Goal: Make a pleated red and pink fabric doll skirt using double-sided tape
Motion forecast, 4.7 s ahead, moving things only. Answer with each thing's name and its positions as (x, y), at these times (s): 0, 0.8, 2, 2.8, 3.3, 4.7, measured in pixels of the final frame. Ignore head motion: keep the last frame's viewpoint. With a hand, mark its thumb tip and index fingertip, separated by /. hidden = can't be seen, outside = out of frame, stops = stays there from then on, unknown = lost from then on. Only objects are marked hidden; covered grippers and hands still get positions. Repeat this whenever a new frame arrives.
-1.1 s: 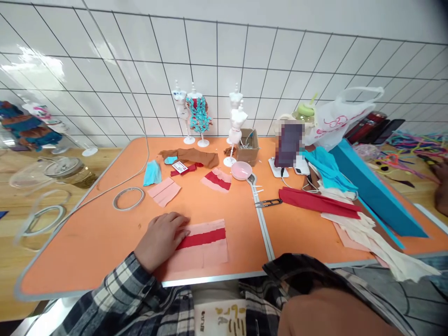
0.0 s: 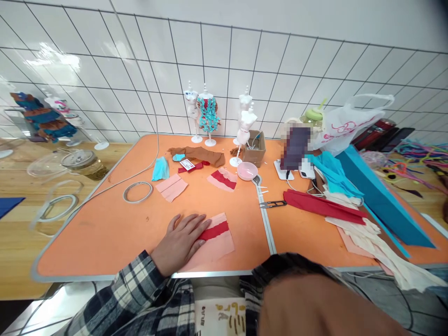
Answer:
large pink fabric piece with red stripe: (208, 241) (206, 245) (213, 226) (211, 228) (208, 236) (210, 224)
black thread snips: (273, 204) (273, 204) (273, 204) (273, 204) (273, 204) (230, 200)
left hand: (203, 239)/(210, 223) (204, 217)/(207, 212) (193, 216)/(193, 220) (193, 215)/(192, 219) (222, 220)/(219, 221) (222, 196)/(220, 200)
right hand: outside/(231, 312) (214, 222)/(217, 218) (222, 211)/(223, 212) (230, 211)/(225, 211) (234, 200)/(229, 194) (229, 201)/(230, 203)

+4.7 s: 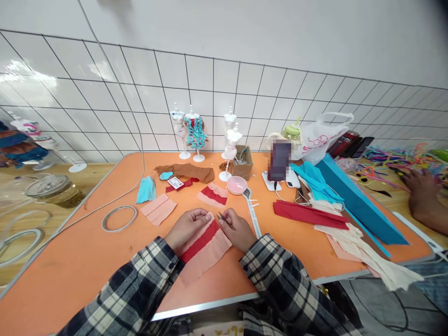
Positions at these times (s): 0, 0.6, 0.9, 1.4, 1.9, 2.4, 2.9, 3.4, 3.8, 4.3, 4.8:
large pink fabric piece with red stripe: (203, 247) (202, 249) (202, 250) (201, 252) (202, 252) (203, 252) (204, 253) (205, 253) (203, 240) (200, 228) (192, 235)
black thread snips: (223, 218) (218, 217) (218, 219) (218, 220) (218, 220) (218, 221) (217, 221) (217, 221) (230, 215) (237, 219) (241, 224)
left hand: (214, 216)/(212, 219) (215, 216)/(215, 219) (215, 217)/(214, 219) (216, 219)/(216, 222) (215, 218)/(215, 222) (217, 220)/(216, 224) (216, 220)/(217, 224) (217, 222)/(217, 225) (210, 206)/(210, 210) (183, 246)/(187, 249) (184, 260)/(188, 260)
right hand: (222, 219)/(222, 221) (219, 221)/(218, 224) (218, 222)/(217, 226) (218, 222)/(217, 228) (218, 222)/(219, 230) (218, 222)/(219, 231) (217, 223)/(220, 232) (218, 223)/(221, 233) (226, 218)/(227, 217) (235, 220)/(236, 216) (214, 244)/(212, 243)

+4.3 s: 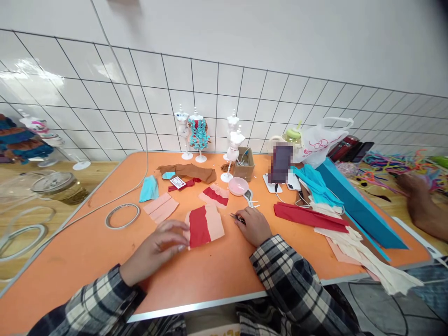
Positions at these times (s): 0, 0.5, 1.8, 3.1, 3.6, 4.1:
large pink fabric piece with red stripe: (202, 227) (194, 234) (200, 257) (205, 251) stops
left hand: (185, 244)/(189, 247) (185, 258)/(189, 258) (187, 252)/(181, 251) (202, 224)/(202, 226) (200, 225)/(200, 225) (193, 225)/(194, 226)
right hand: (236, 221)/(237, 217) (215, 243)/(213, 242) (207, 238)/(213, 233) (212, 222)/(211, 222) stops

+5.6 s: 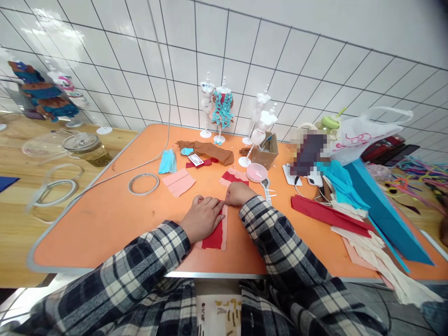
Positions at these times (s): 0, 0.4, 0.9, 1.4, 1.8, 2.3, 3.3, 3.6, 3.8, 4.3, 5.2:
left hand: (224, 214)/(225, 203) (223, 214)/(225, 205) (224, 215)/(226, 206) (204, 201)/(203, 200) (203, 199)/(202, 200) (200, 201)/(197, 201) (222, 207)/(223, 206) (221, 206)/(223, 206) (220, 203)/(222, 204) (220, 205)/(220, 206) (206, 202)/(206, 200)
right hand: (228, 205)/(228, 202) (226, 205)/(234, 204) (226, 203)/(233, 205) (227, 205)/(234, 204) (226, 203)/(234, 204) (226, 204)/(234, 204) (226, 227)/(224, 222) (227, 226)/(223, 220) (232, 209)/(228, 205) (227, 205)/(226, 206) (278, 198)/(273, 196)

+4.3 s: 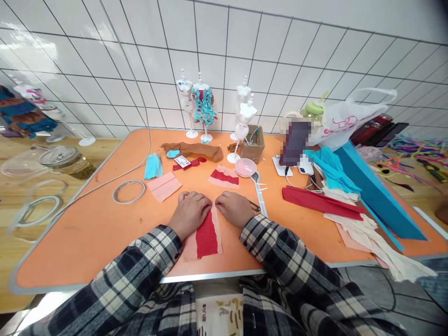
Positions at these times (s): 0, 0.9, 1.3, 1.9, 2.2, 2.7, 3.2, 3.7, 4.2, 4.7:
small white strip of double-sided tape: (264, 189) (263, 189) (263, 188) (263, 188) (263, 188) (263, 189) (231, 210) (224, 210) (220, 211) (220, 213)
left hand: (210, 205)/(210, 206) (193, 204)/(194, 202) (210, 242)/(205, 243) (222, 206)/(220, 210) (212, 202)/(211, 206) (212, 203)/(213, 206) (224, 216)/(225, 204) (220, 214)/(222, 211) (216, 213)/(219, 215) (217, 216)/(219, 220)
right hand: (217, 204)/(218, 206) (268, 192)/(264, 190) (269, 200)/(266, 202) (264, 199)/(262, 201) (268, 199)/(265, 196) (264, 200)/(263, 202) (237, 208)/(236, 212) (229, 210)/(227, 213) (223, 213)/(221, 208) (224, 215)/(222, 212)

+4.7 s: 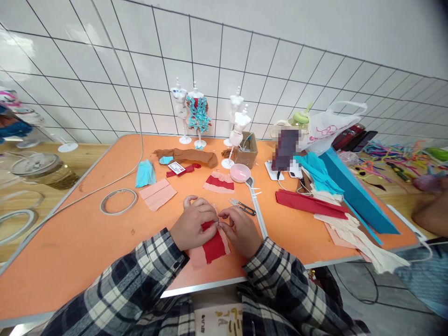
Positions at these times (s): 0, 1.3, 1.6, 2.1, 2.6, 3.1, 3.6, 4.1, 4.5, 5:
small white strip of double-sided tape: (218, 219) (222, 224) (220, 224) (220, 229) (214, 205) (212, 198) (216, 209) (214, 212) (212, 213) (215, 216)
left hand: (215, 222)/(217, 226) (213, 222)/(220, 221) (213, 225)/(218, 224) (216, 229)/(219, 233) (212, 210)/(219, 208) (211, 206)/(216, 200) (216, 214)/(223, 209) (212, 212)/(216, 213) (212, 214)/(218, 214) (213, 216)/(217, 218)
right hand: (222, 221)/(220, 218) (231, 222)/(229, 227) (224, 228)/(222, 221) (224, 226)/(221, 232) (219, 221)/(218, 223) (230, 211)/(234, 191) (223, 209)/(222, 207) (220, 213)/(223, 211) stops

